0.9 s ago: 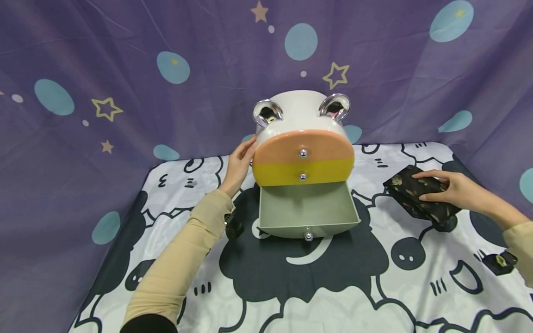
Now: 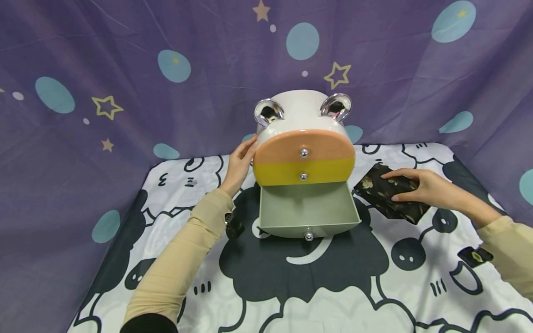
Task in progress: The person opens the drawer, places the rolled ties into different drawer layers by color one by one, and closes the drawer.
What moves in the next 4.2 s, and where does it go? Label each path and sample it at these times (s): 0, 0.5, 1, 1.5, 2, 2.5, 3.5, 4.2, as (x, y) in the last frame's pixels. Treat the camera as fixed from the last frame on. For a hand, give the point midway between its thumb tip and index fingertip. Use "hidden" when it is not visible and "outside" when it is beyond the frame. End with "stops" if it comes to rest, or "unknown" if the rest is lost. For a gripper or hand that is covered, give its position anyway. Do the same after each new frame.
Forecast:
folded black floral tie: (391, 194) (377, 195) (364, 193) (347, 193) (335, 195) (330, 197) (318, 206) (314, 210)
right hand: (380, 188) (366, 189) (353, 190) (337, 192) (325, 195) (317, 198) (305, 206) (300, 209)

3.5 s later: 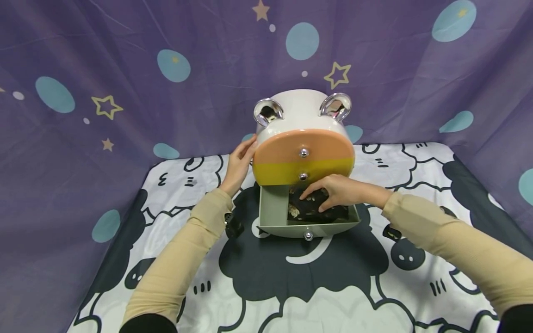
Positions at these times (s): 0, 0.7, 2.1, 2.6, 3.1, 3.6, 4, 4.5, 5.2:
right hand: (304, 206) (300, 209) (297, 210) (299, 207) (298, 205) (300, 201) (301, 206) (305, 212) (310, 225)

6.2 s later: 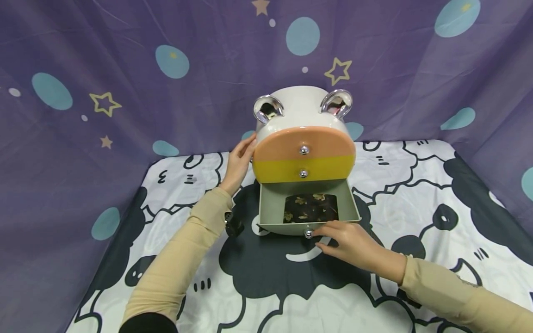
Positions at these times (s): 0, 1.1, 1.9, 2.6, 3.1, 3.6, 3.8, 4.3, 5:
pale green drawer with silver knob: (308, 215) (308, 215) (308, 212) (307, 206) (306, 201) (306, 198) (305, 197) (305, 196) (304, 193)
right hand: (309, 241) (303, 239) (302, 234) (300, 225) (299, 219) (299, 214) (298, 212) (298, 208) (298, 203)

